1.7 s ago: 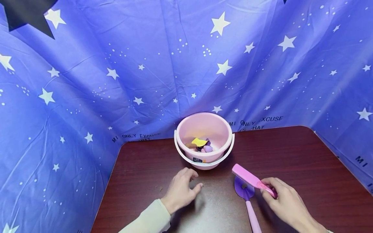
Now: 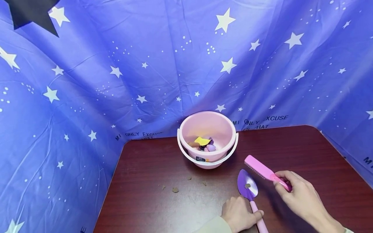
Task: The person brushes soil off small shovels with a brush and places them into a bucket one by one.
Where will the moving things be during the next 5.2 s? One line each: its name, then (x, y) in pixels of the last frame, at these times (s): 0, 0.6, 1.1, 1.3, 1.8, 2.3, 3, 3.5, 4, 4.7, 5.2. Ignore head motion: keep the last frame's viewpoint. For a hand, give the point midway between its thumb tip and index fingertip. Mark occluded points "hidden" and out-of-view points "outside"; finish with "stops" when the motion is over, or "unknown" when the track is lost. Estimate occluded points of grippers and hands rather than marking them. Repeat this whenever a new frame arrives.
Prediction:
pink scrub brush: (266, 172) (269, 172) (270, 173) (270, 173) (268, 173) (267, 174) (259, 177) (245, 182) (229, 191) (211, 199) (216, 195)
purple toy shovel with pink handle: (252, 200) (249, 199) (247, 200) (246, 200) (239, 200) (233, 200) (221, 200) (211, 199) (204, 199) (199, 201) (199, 204)
left hand: (260, 214) (256, 210) (253, 209) (251, 210) (242, 208) (237, 207) (224, 207) (213, 207) (206, 207) (201, 210) (200, 212)
right hand: (282, 181) (285, 181) (286, 182) (286, 182) (284, 182) (283, 182) (275, 185) (259, 190) (241, 197) (224, 206) (229, 202)

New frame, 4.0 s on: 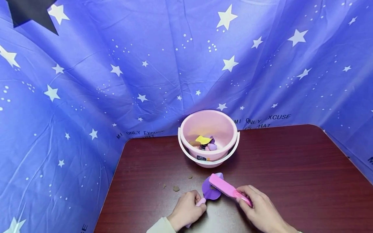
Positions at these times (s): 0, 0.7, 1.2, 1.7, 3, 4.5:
pink scrub brush: (230, 190) (212, 199) (217, 194) (219, 192) (223, 185) (224, 186)
purple toy shovel with pink handle: (205, 199) (200, 201) (199, 203) stops
left hand: (206, 207) (201, 209) (201, 212) stops
right hand: (242, 197) (225, 205) (229, 202) (231, 199) (236, 192) (236, 194)

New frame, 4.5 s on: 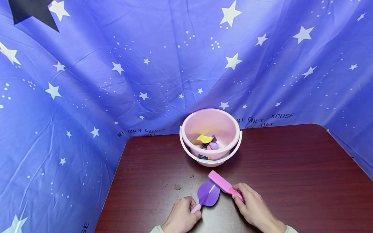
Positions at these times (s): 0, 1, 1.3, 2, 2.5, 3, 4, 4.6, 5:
pink scrub brush: (226, 186) (241, 179) (241, 179) (233, 183) (221, 186) (210, 192) (219, 184) (226, 181) (220, 183)
purple toy shovel with pink handle: (200, 204) (199, 202) (198, 200) stops
left hand: (201, 213) (200, 211) (200, 209) (201, 205) (205, 206) (205, 206) (204, 210) stops
right hand: (238, 194) (254, 187) (254, 187) (246, 191) (233, 194) (222, 200) (231, 191) (237, 187) (231, 190)

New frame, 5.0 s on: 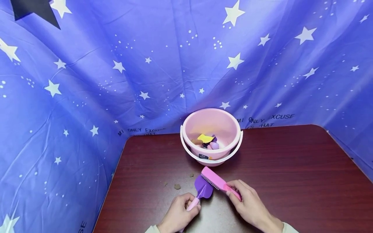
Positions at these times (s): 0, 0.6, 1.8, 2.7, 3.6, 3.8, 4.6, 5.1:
pink scrub brush: (220, 183) (213, 190) (225, 180) (243, 177) (271, 174) (277, 173) (289, 175) (294, 176)
purple toy shovel with pink handle: (198, 197) (199, 198) (198, 199) (192, 195) (173, 181) (168, 174) (173, 150) (192, 141)
left hand: (204, 208) (205, 208) (204, 210) (196, 205) (174, 192) (170, 185) (175, 160) (192, 151)
right hand: (232, 190) (224, 198) (237, 188) (257, 184) (281, 184) (288, 185) (300, 186) (305, 187)

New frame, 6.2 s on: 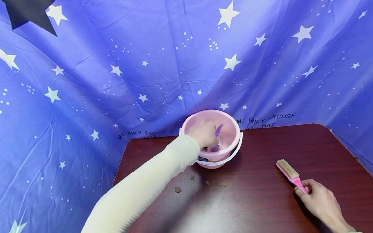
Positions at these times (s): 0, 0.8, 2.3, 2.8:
purple toy shovel with pink handle: (217, 133) hidden (222, 146) (222, 146)

